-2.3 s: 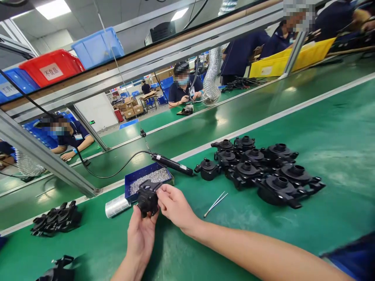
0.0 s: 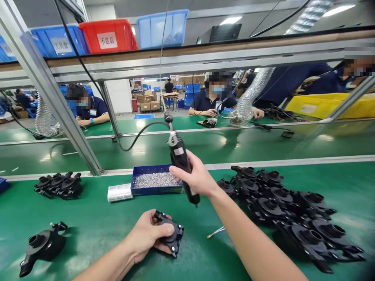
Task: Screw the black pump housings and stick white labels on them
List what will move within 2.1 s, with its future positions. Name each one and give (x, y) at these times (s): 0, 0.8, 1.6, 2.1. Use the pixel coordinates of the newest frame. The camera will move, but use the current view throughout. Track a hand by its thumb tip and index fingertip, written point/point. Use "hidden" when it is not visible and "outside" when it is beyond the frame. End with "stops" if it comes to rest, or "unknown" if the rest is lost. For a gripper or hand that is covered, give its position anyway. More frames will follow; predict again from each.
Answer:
black electric screwdriver: (183, 166) (175, 182) (167, 184) (165, 187)
right hand: (167, 168)/(175, 165) (154, 185)/(161, 173) (147, 184)/(156, 184) (142, 197)/(152, 182)

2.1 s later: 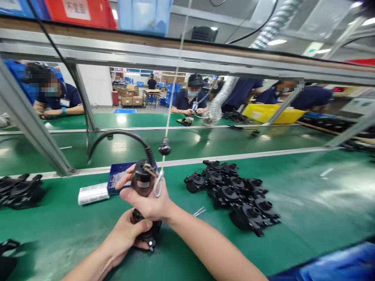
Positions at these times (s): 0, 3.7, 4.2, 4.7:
black pump housing: (148, 229) hidden hidden (163, 230)
black electric screwdriver: (143, 183) hidden (166, 166) (166, 166)

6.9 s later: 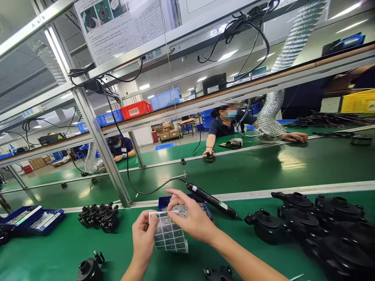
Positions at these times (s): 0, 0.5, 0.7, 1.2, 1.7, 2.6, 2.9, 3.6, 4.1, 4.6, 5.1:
curled white label sheet: (169, 233) (169, 232) (171, 231) (172, 238) (171, 234) (180, 248) (178, 251) (161, 248) stops
small white label: hidden hidden hidden hidden hidden hidden (180, 227) outside outside outside outside
small white label: hidden hidden hidden hidden hidden hidden hidden (233, 265) (226, 258) (225, 262) hidden
small white label: hidden hidden hidden hidden (171, 197) (183, 208) (187, 211) (246, 239) (237, 233) (231, 231) hidden
small white label: hidden hidden hidden hidden hidden (185, 199) (185, 199) (271, 243) (249, 237) (241, 234) hidden
left hand: (157, 216)/(158, 217) (155, 217)/(157, 221) (157, 216)/(156, 215) (158, 216)/(157, 228) (169, 222)/(167, 219) (171, 225)/(172, 224) (165, 224)/(171, 226) outside/(204, 240) outside/(200, 235) outside/(201, 236) (216, 279)/(199, 235)
right hand: (172, 212)/(165, 194) (171, 213)/(167, 192) (171, 214)/(167, 201) (169, 213)/(170, 188) (172, 214)/(174, 183) (189, 227)/(192, 199) (191, 225)/(198, 197) outside/(275, 252) outside/(249, 246) outside/(242, 243) outside/(246, 246)

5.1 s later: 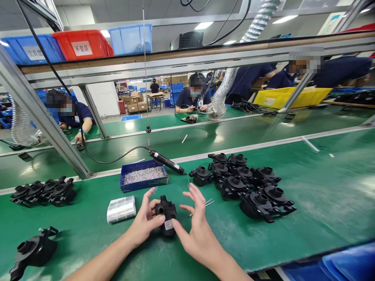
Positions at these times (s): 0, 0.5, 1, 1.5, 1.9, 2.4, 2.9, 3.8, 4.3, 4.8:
black pump housing: (166, 215) (169, 225) (150, 198) stops
black pump housing: (256, 205) (256, 205) (256, 205) (182, 245) (174, 224) (174, 225) (173, 224) (164, 195) stops
black pump housing: (233, 187) (233, 187) (233, 187) (233, 187) (233, 187) (233, 187) (233, 187) (234, 185) (210, 230) hidden
small white label: (169, 225) (169, 234) hidden hidden hidden hidden hidden hidden hidden hidden
small white label: hidden hidden hidden (176, 193) (186, 197) (186, 199) (187, 197) hidden hidden hidden
small white label: hidden hidden hidden (190, 178) (199, 188) (198, 192) (215, 179) (244, 158) (232, 187) hidden
small white label: (155, 189) (161, 191) (167, 205) (174, 220) (162, 203) (164, 203) (165, 204) (192, 237) (188, 223) hidden
left hand: (164, 215)/(156, 189) (165, 226)/(160, 192) (150, 212)/(149, 191) (171, 247)/(176, 226) (166, 236)/(162, 206) (168, 235)/(164, 207) (168, 235)/(165, 208) (186, 270)/(192, 238) (181, 247)/(188, 224) unknown
right hand: (177, 217)/(188, 190) (191, 211)/(203, 184) (254, 194)/(282, 177) (180, 209)/(195, 180) (190, 218)/(202, 191) (182, 221)/(199, 196) (183, 224)/(196, 200) (224, 180)/(242, 162) (221, 217)/(240, 190) (196, 212)/(198, 194)

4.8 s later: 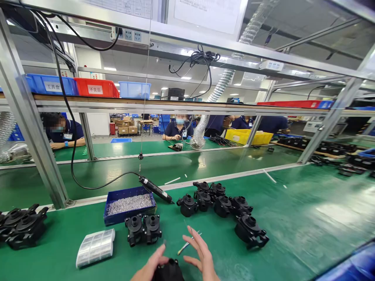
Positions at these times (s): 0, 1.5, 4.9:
right hand: (184, 247)/(185, 226) (165, 273)/(179, 238) unknown

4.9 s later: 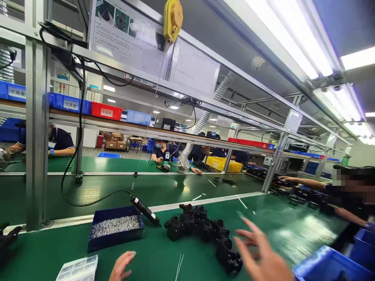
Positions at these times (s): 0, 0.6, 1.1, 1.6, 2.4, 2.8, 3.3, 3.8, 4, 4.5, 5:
black pump housing: (174, 228) (172, 226) (131, 270) (126, 260) (126, 261) (125, 264) (126, 278) outside outside hidden hidden
black pump housing: (188, 222) (188, 222) (188, 222) (188, 222) (188, 222) (188, 222) (188, 222) (188, 222) (188, 222) (187, 216) (168, 244)
small white label: hidden (176, 201) (159, 224) (132, 262) (129, 268) (128, 273) hidden hidden hidden hidden hidden
small white label: hidden hidden (127, 241) (121, 236) (122, 238) (121, 241) hidden hidden hidden (184, 197) hidden

